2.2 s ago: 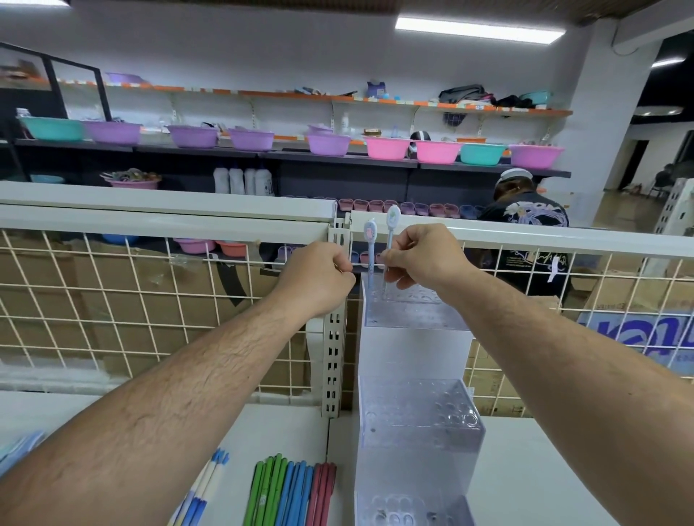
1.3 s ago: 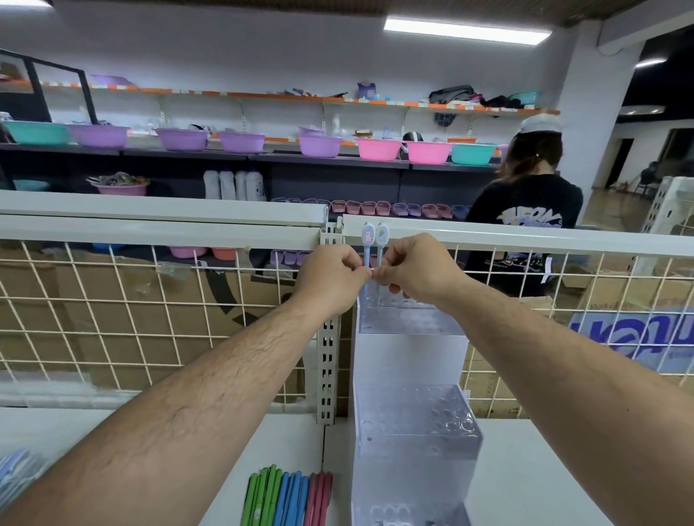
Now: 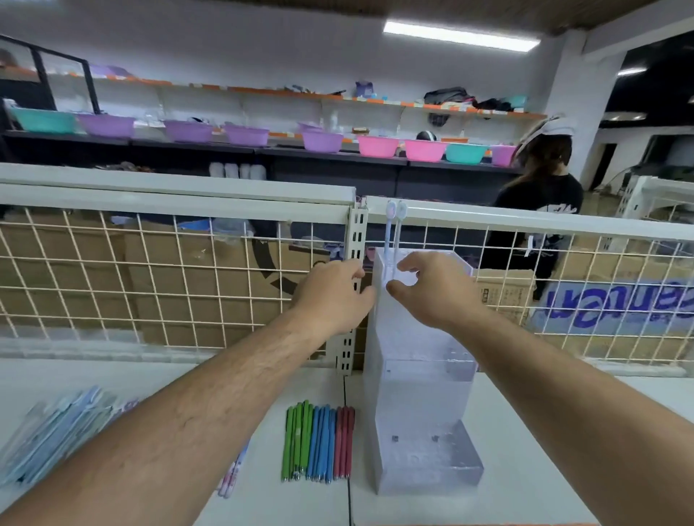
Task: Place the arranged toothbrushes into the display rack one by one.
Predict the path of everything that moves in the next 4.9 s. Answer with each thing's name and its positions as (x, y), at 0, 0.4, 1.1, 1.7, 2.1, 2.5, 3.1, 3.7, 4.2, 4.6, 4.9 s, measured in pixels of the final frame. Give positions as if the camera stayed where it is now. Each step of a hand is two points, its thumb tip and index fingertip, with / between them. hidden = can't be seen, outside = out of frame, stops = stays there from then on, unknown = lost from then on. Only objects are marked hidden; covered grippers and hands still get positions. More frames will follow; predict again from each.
left hand: (374, 283)/(363, 273) (306, 394)/(297, 380) (59, 443)/(63, 439) (5, 441)/outside (2, 437)/outside outside outside outside outside outside/(0, 440) outside
right hand: (390, 277)/(401, 260) (327, 389)/(335, 364) (74, 443)/(97, 418) (23, 427)/(44, 423) (26, 418)/(42, 413) (17, 434)/(20, 443) (22, 439)/(33, 424) (21, 440)/(6, 451) (22, 443)/(4, 446) (38, 420)/(46, 416) (45, 415)/(41, 425)

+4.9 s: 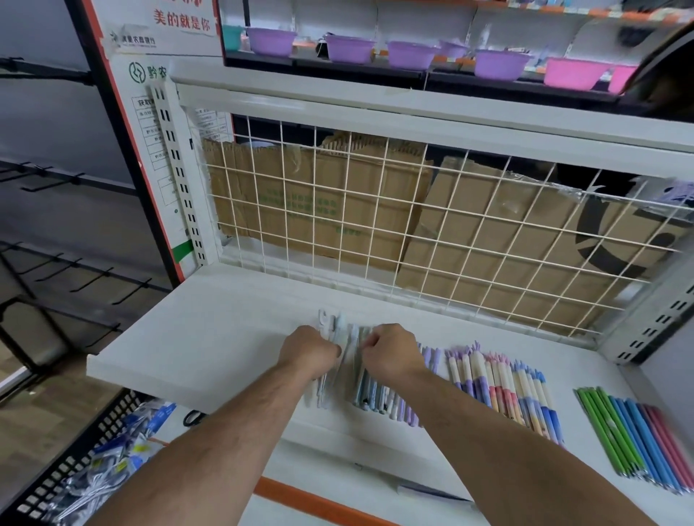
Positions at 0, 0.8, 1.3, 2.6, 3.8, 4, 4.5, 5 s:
pale green toothbrush: hidden (541, 384) outside outside outside outside outside outside
white toothbrush: hidden (538, 386) outside outside outside outside outside outside
white toothbrush: hidden (522, 385) outside outside outside outside outside outside
left hand: (332, 352)/(326, 355) (542, 385)/(544, 383) outside outside outside outside outside outside
right hand: (378, 348)/(369, 354) (550, 397)/(549, 403) outside outside outside outside outside outside

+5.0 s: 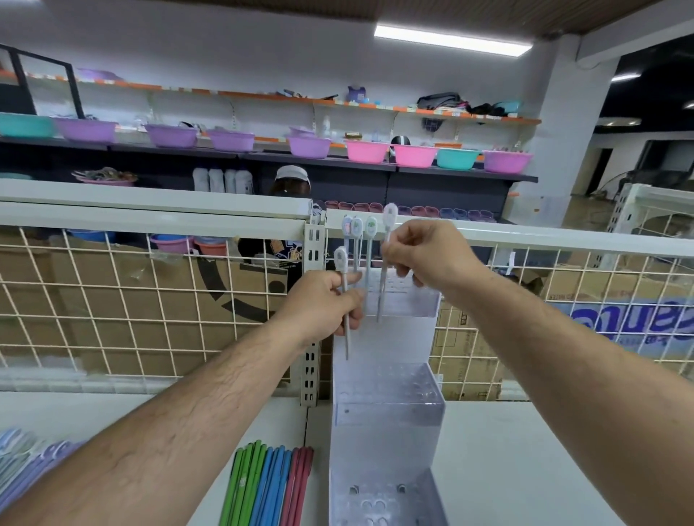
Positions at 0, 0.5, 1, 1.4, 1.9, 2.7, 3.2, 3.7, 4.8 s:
white toothbrush: (384, 262) (395, 227) (380, 249) stops
white toothbrush: (345, 304) (339, 310) (338, 309) (337, 310) (341, 310) (409, 239) (406, 227) (396, 249) (389, 254)
left hand: (361, 293)/(362, 274) (356, 299)/(359, 287) (355, 299)/(359, 282) (354, 300)/(358, 286) (358, 295)/(360, 278) (370, 305)/(379, 278) (357, 299)/(365, 281) (349, 312)/(364, 284) (353, 320)/(361, 282)
right hand: (383, 246)/(389, 253) (394, 212)/(398, 216) (380, 235)/(384, 241) (379, 249)/(385, 255) (389, 256)/(394, 261) (406, 235)/(414, 235) (403, 222)/(411, 222) (394, 246)/(399, 247) (399, 269)/(412, 267)

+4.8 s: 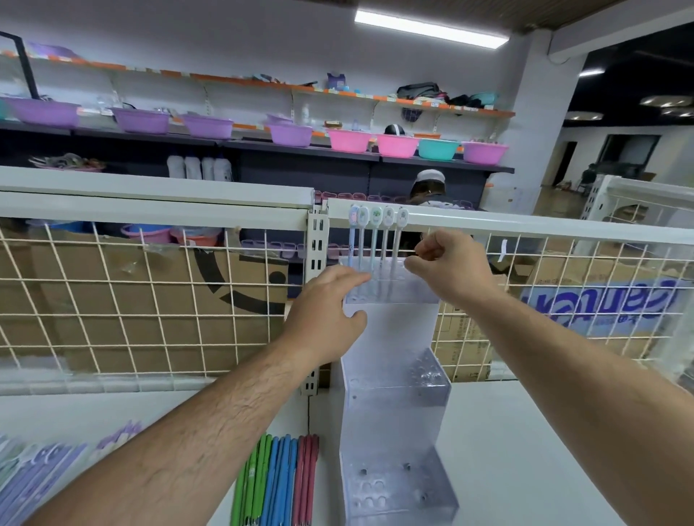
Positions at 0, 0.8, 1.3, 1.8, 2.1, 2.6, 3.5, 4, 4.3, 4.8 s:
white toothbrush: hidden hidden hidden hidden hidden hidden outside (34, 524) outside (385, 466)
mint green toothbrush: hidden hidden hidden hidden hidden hidden outside (51, 518) outside (378, 469)
pale blue toothbrush: hidden hidden hidden hidden hidden outside outside outside outside (367, 497)
left hand: (362, 308)/(368, 270) (267, 474)/(277, 415) outside/(84, 488) outside outside outside outside (67, 506)/(83, 490) outside (368, 488)/(395, 466)
right hand: (405, 258)/(417, 255) (297, 452)/(308, 420) outside/(104, 517) outside outside outside outside (55, 495)/(54, 519) outside (369, 441)/(385, 465)

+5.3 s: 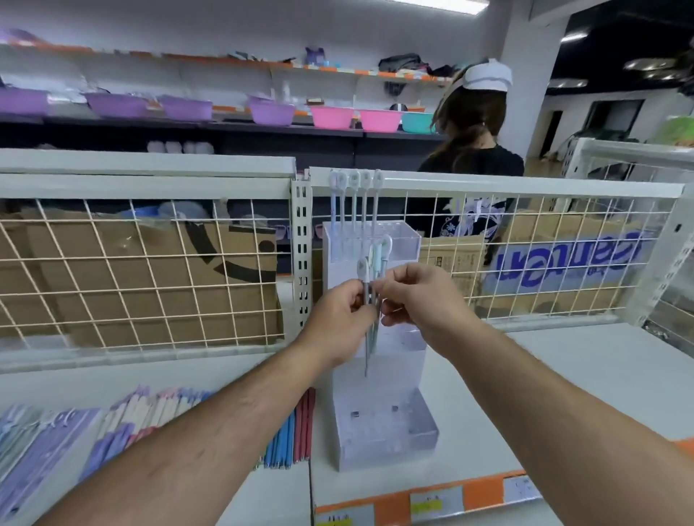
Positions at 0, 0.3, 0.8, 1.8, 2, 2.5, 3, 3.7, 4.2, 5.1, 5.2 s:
white toothbrush: (378, 289) (388, 260) (410, 177) (384, 199) (383, 203) stops
mint green toothbrush: (373, 296) (372, 271) (368, 272) (368, 275) (369, 275) (370, 275) (388, 233) (399, 201) (396, 205) stops
pale blue toothbrush: (365, 318) (370, 283) (368, 270) (365, 272) (366, 272) (368, 273) (370, 272) (370, 269) (371, 270) (369, 228) (365, 199)
left hand: (373, 306)/(383, 303) (370, 273)/(380, 272) (366, 274)/(373, 270) (366, 278)/(373, 279) (367, 278)/(375, 278) (369, 279)/(376, 280) (370, 276)/(380, 280) (370, 276)/(381, 280) (372, 275)/(381, 282) (382, 294)/(372, 286) (373, 316)/(366, 301)
right hand: (374, 284)/(383, 290) (386, 255)/(393, 259) (410, 172)/(414, 176) (384, 196)/(390, 198) (382, 208)/(389, 211) (391, 215)/(400, 221) (397, 215)/(397, 219) (401, 189)/(399, 192) (400, 208)/(401, 212) (367, 208)/(375, 213) (366, 176)/(372, 183)

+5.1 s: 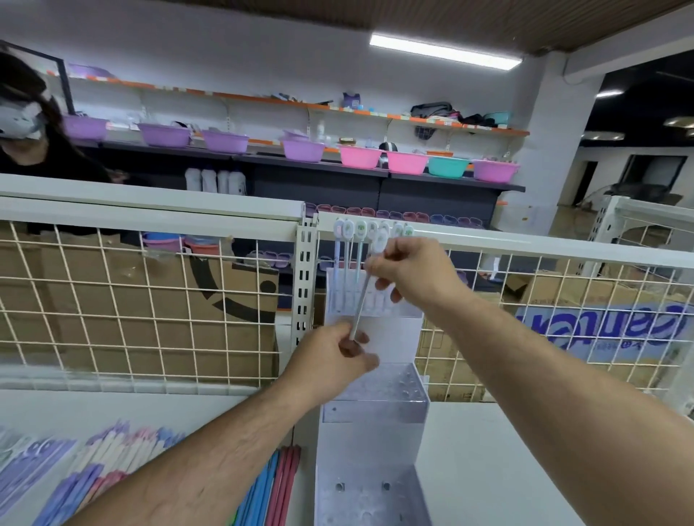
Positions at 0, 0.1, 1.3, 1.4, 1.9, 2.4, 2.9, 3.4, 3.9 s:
pale blue toothbrush: (365, 287) (363, 256) (339, 265) (337, 266) (331, 270) (331, 270) hidden hidden hidden
left hand: (378, 355)/(368, 345) (366, 379)/(361, 360) (359, 382)/(354, 371) (358, 382)/(355, 371) (325, 403)/(327, 377) (238, 478)/(243, 438) (12, 505)/(33, 482) outside outside
right hand: (368, 263)/(376, 269) (369, 231)/(375, 238) (339, 261)/(345, 266) (341, 268)/(350, 270) (340, 362)/(347, 349) (258, 446)/(266, 432) (42, 492)/(49, 477) outside outside

